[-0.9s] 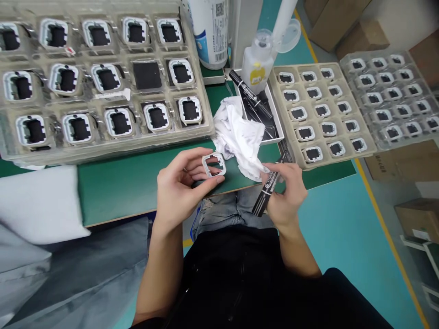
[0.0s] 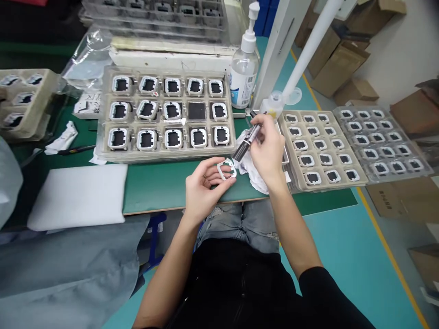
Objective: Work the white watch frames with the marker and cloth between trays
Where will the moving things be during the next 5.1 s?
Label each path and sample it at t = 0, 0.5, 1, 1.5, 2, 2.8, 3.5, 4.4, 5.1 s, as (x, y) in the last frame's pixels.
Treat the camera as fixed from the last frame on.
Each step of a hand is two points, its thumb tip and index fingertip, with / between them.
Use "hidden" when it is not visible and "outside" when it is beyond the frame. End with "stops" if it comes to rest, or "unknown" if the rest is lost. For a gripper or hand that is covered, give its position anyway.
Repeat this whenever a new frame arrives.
white watch frame: (226, 170) (227, 171) (219, 167) (224, 170) (225, 172) (225, 173) (226, 174) (226, 174) (257, 149)
black marker: (247, 143) (267, 159) (248, 179) (306, 195) (277, 155) (311, 162) (332, 202) (267, 183) (303, 158)
stained white cloth: (252, 169) (252, 169) (249, 156) (257, 161) (253, 162) (253, 162) (265, 158) (260, 155) (271, 159)
left hand: (240, 180)/(224, 161) (238, 180)/(224, 162) (231, 174)/(212, 159) (236, 178)/(220, 161) (235, 182)/(222, 163) (233, 183)/(222, 164) (235, 184)/(223, 165) (238, 184)/(223, 164) (272, 159)/(256, 138)
right hand: (256, 136)/(248, 123) (262, 154)/(272, 143) (259, 171)/(248, 163) (292, 180)/(295, 175) (264, 147)/(268, 146) (292, 151)/(303, 152) (300, 186)/(317, 187) (271, 183)/(257, 177) (270, 167)/(288, 146)

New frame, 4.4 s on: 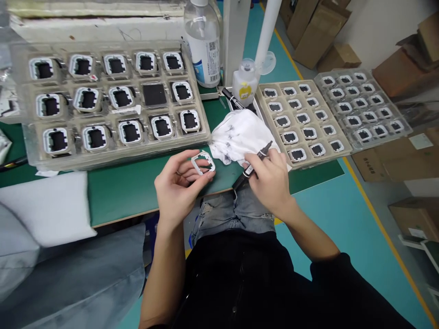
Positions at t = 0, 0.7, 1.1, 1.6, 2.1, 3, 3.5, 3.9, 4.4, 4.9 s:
white watch frame: (203, 164) (230, 129) (219, 153) (166, 159) (177, 165) (196, 172) (233, 168) (248, 137) (253, 136) (246, 137)
black marker: (252, 166) (280, 132) (291, 134) (306, 152) (319, 159) (310, 152) (282, 89) (267, 54) (265, 49) (264, 51)
stained white cloth: (241, 138) (249, 140) (246, 136) (241, 141) (243, 143) (235, 144) (246, 136) (247, 125) stops
left hand: (218, 173)/(198, 153) (246, 138)/(230, 118) (239, 157)/(206, 139) (187, 159)/(155, 153) (194, 169)/(169, 157) (206, 179)/(190, 163) (240, 175)/(223, 155) (260, 143)/(246, 128) (264, 143)/(250, 126) (257, 147)/(245, 129)
right hand: (257, 166)/(240, 162) (244, 147)/(264, 121) (273, 134)/(280, 129) (289, 147)/(293, 142) (300, 151)/(310, 146) (296, 118)/(293, 140) unknown

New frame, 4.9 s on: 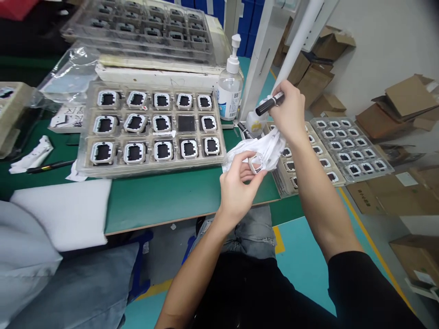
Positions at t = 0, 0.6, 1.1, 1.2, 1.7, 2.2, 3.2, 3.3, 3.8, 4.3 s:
white watch frame: (257, 164) (207, 179) (210, 179) (211, 179) (211, 180) (220, 181) (223, 187) (223, 187) (223, 183) (220, 186)
black marker: (272, 102) (301, 169) (314, 171) (312, 172) (302, 173) (292, 182) (249, 192) (249, 191) (257, 190) (260, 186)
stained white cloth: (255, 152) (249, 160) (253, 162) (253, 162) (250, 161) (251, 164) (247, 162) stops
left hand: (265, 173)/(256, 157) (219, 186)/(201, 172) (221, 185)/(205, 171) (221, 186)/(205, 172) (221, 185)/(206, 172) (232, 189)/(216, 175) (229, 192)/(225, 179) (228, 192)/(225, 179) (235, 191)/(221, 176) (232, 195)/(217, 177)
right hand: (263, 102)/(274, 101) (281, 153)/(287, 152) (298, 160)/(299, 161) (295, 161)/(299, 162) (288, 163)/(293, 165) (276, 167)/(285, 181) (234, 188)/(244, 192) (233, 188)/(243, 192) (229, 182)/(249, 194) (238, 173)/(253, 189)

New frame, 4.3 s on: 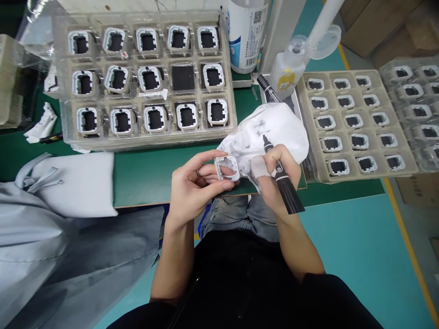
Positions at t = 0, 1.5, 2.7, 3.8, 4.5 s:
black marker: (282, 175) (270, 178) (286, 183) (280, 188) (314, 172)
stained white cloth: (268, 137) (271, 140) (267, 141) (267, 141) (268, 149)
left hand: (240, 182)/(225, 156) (244, 182)/(232, 159) (244, 184)/(230, 160) (244, 182)/(237, 160) (240, 183)/(229, 158)
right hand: (251, 155)/(271, 176) (250, 168)/(264, 175) (244, 172)/(275, 182) (235, 178)/(268, 188) (324, 172)/(295, 171)

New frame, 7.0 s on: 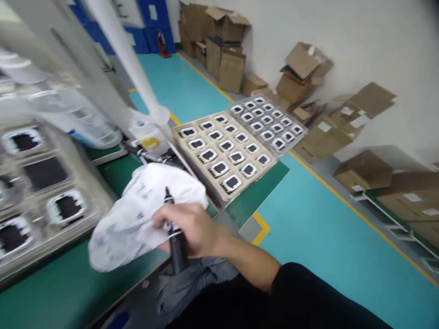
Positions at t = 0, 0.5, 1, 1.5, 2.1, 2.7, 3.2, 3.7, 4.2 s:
black marker: (175, 232) (172, 220) (162, 234) (145, 258) (145, 254) (143, 254) (139, 275) (148, 251) (139, 285)
stained white cloth: (143, 212) (153, 193) stops
right hand: (147, 246)/(150, 233) (167, 214)/(147, 208) unknown

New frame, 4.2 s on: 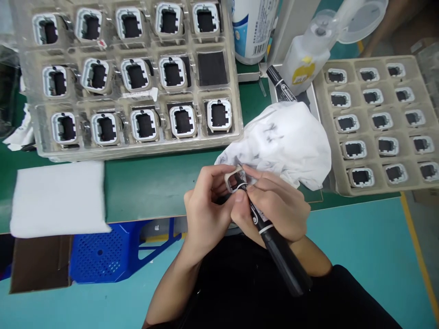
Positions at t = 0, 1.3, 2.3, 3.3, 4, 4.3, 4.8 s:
black marker: (271, 236) (282, 219) (283, 216) (305, 226) (300, 225) (294, 220) (290, 219)
left hand: (241, 186)/(234, 173) (245, 186)/(233, 172) (249, 185)/(233, 171) (262, 198)/(230, 174) (262, 195)/(235, 170) (254, 192)/(235, 169) (262, 195)/(236, 171)
right hand: (241, 190)/(239, 213) (244, 183)/(249, 204) (247, 185)/(252, 202) (265, 203)/(270, 216) (250, 199)/(266, 206) (254, 192)/(261, 200) (250, 190)/(257, 199)

